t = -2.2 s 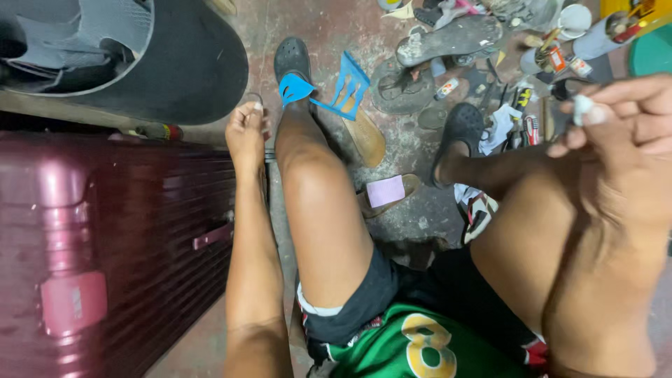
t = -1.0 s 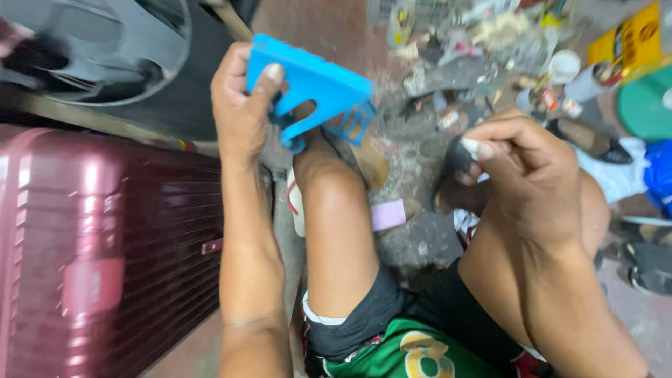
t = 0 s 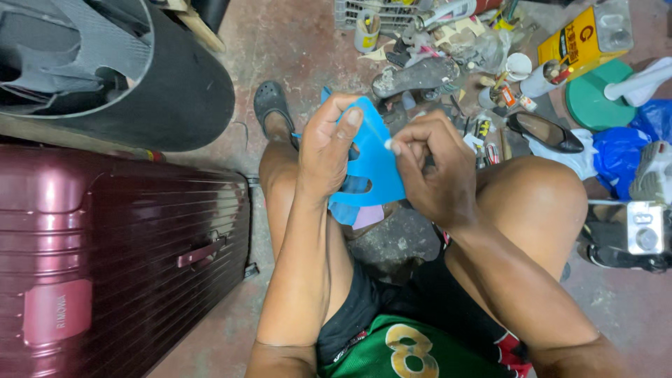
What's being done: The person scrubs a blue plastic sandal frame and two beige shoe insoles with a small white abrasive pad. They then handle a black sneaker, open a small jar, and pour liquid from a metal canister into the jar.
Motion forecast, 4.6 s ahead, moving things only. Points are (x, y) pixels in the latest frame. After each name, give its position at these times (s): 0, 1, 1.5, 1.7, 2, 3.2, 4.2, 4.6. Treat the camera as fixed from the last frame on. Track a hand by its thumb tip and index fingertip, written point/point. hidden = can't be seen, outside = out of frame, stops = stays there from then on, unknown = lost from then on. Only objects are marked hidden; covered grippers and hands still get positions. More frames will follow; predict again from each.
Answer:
blue plastic sandal upper with buckles: (370, 160) (389, 182) (377, 168) (384, 156) (413, 109) (321, 96) (422, 129) (362, 126)
small white pad: (390, 144) (391, 128) (389, 137) (396, 130) (443, 83) (365, 147) (464, 75) (420, 136)
left hand: (357, 113)/(369, 112) (380, 126)/(397, 128) (361, 115)/(374, 117) (359, 111)/(357, 102) (370, 129)/(359, 163) (306, 94)/(321, 51) (408, 145)/(417, 110) (325, 95)/(339, 77)
right hand: (396, 140)/(401, 138) (400, 125)/(408, 121) (396, 136)/(401, 132) (402, 128)/(407, 126) (455, 79)/(458, 79) (373, 148)/(374, 145) (473, 74)/(473, 78) (435, 130)/(442, 129)

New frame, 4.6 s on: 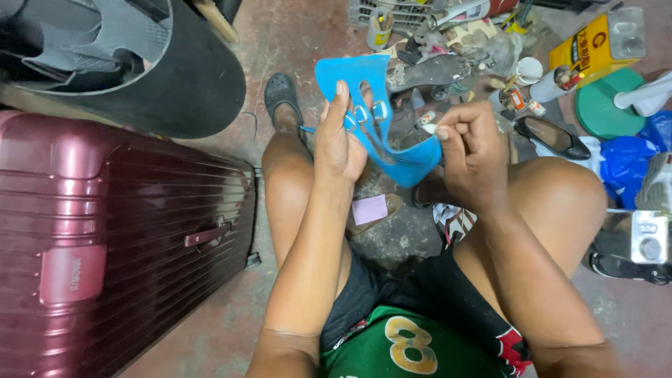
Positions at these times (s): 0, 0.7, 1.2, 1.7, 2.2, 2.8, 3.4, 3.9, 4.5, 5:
blue plastic sandal upper with buckles: (373, 118) (386, 128) (401, 158) (405, 165) (381, 146) (370, 127) (374, 130) (384, 131) (413, 102) (391, 99)
small white pad: (430, 129) (408, 129) (416, 118) (426, 105) (401, 140) (397, 141) (403, 132) (410, 122) (387, 138) (391, 131)
left hand: (338, 85)/(353, 68) (379, 106)/(384, 91) (408, 135)/(413, 126) (413, 150)/(419, 137) (382, 118)/(393, 99) (380, 114)/(373, 90) (382, 114)/(372, 88) (385, 123)/(386, 99) (352, 105)/(387, 94) (338, 97)/(382, 73)
right hand: (446, 125)/(453, 123) (416, 131)/(423, 124) (422, 116)/(430, 114) (430, 112)/(440, 106) (408, 140)/(413, 133) (402, 145)/(408, 140) (408, 134)/(417, 131) (414, 128)/(420, 123) (395, 144)/(397, 138) (396, 138)/(398, 130)

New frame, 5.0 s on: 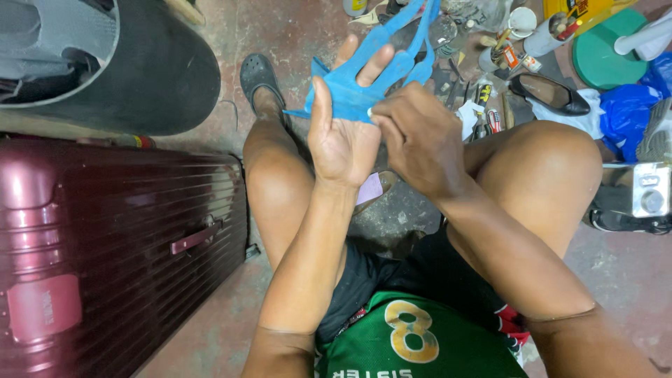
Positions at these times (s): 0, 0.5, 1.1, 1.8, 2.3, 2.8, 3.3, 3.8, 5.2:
blue plastic sandal upper with buckles: (368, 76) (360, 78) (382, 65) (384, 62) (388, 57) (369, 75) (352, 75) (354, 75) (344, 77)
small white pad: (371, 112) (358, 109) (350, 100) (334, 117) (336, 110) (350, 90) (362, 93) (341, 110) (333, 103)
left hand: (308, 80)/(354, 47) (293, 80)/(357, 41) (319, 82)/(376, 49) (327, 85)/(362, 44) (313, 81)/(364, 46) (308, 84)/(366, 44) (294, 84)/(333, 49) (308, 93)/(329, 39) (281, 80)/(356, 46)
right hand: (377, 119)/(378, 112) (365, 117)/(364, 109) (366, 107)/(365, 101) (351, 119)/(347, 113) (353, 106)/(349, 100) (357, 100)/(353, 94) (371, 101)/(370, 96) (349, 118)/(349, 112) (341, 104)/(343, 97)

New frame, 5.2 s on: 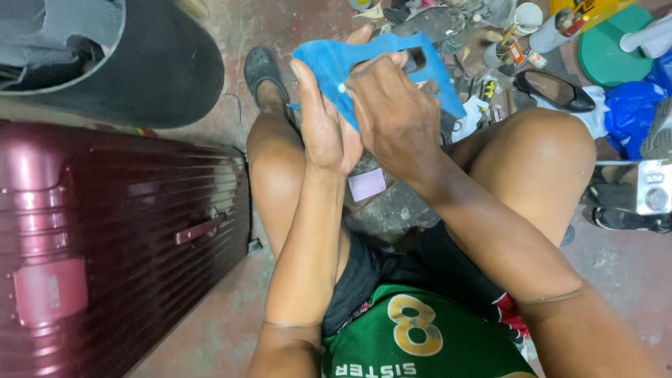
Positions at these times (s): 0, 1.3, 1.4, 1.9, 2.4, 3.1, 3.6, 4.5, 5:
blue plastic sandal upper with buckles: (352, 65) (320, 73) (329, 68) (325, 70) (332, 77) (311, 73) (331, 58) stops
small white pad: (342, 88) (346, 110) (333, 105) (323, 117) (321, 110) (639, 85) (492, 139) (434, 119) (430, 113)
small clear bottle with red and yellow label: hidden hidden hidden (410, 110) (410, 110) (410, 110) (410, 110) (411, 125) (414, 129)
left hand: (290, 65)/(366, 32) (257, 73)/(333, 38) (273, 65)/(348, 37) (278, 71)/(338, 49) (291, 73)/(337, 53) (260, 37)/(292, 52) (378, 139)/(375, 134) (416, 132)/(404, 125) (417, 144)/(406, 126)
right hand: (350, 89)/(353, 82) (352, 117)/(350, 110) (341, 107)/(341, 104) (338, 111)/(339, 105) (332, 112)/(330, 109) (641, 88)/(633, 93) (501, 139)/(497, 137) (440, 118)/(438, 116) (433, 113)/(433, 113)

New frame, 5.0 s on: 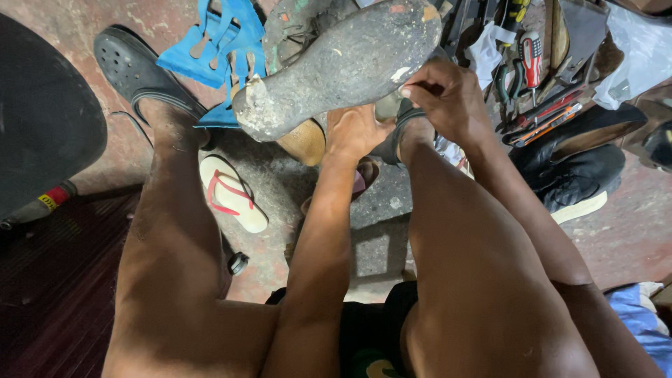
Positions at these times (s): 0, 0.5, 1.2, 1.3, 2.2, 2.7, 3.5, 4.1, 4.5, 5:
small white pad: (403, 90) hidden hidden hidden (441, 90) (504, 134) outside outside outside outside
beige shoe insole: (301, 142) (301, 142) (301, 142) (301, 142) (301, 142) (294, 133) outside outside outside outside
small clear bottle with red and yellow label: (385, 108) (380, 122) (374, 129) (375, 117) (371, 104) (371, 104) (371, 104) hidden hidden hidden
left hand: (395, 121)/(376, 87) (391, 140)/(379, 110) (387, 141)/(374, 102) (387, 135)/(367, 99) (313, 125)/(294, 111) (308, 123)/(276, 129) (97, 368)/(191, 288) outside outside outside
right hand: (408, 92)/(409, 88) (413, 80)/(412, 81) (401, 85)/(405, 83) (403, 85)/(417, 85) (448, 84)/(449, 86) (508, 132)/(507, 132) outside unknown

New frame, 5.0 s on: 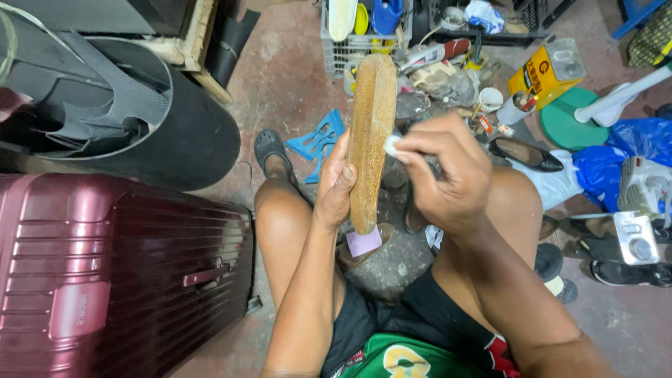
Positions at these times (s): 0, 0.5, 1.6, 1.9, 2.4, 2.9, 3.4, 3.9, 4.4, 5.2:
small white pad: (393, 145) (389, 142) (345, 189) (342, 194) (359, 182) (353, 186) (344, 178) (354, 162) (346, 185) (311, 213)
beige shoe insole: (371, 142) (372, 140) (339, 144) (335, 149) (323, 153) (324, 155) (253, 145) (258, 148) (260, 162) (277, 177)
left hand: (351, 170)/(363, 121) (355, 169)/(364, 120) (327, 151)/(346, 123) (322, 149)/(344, 124) (309, 147)/(345, 131) (311, 146)/(343, 129) (275, 150)/(257, 128) (254, 158)/(269, 123) (245, 159)/(269, 115) (275, 148)/(266, 121)
right hand: (399, 145)/(407, 139) (391, 147)/(399, 139) (353, 193)/(352, 185) (354, 199)/(347, 192) (366, 180)/(368, 175) (362, 187)/(359, 183) (348, 181)/(348, 176) (359, 164)/(357, 161) (352, 184)/(346, 180) (322, 212)/(314, 208)

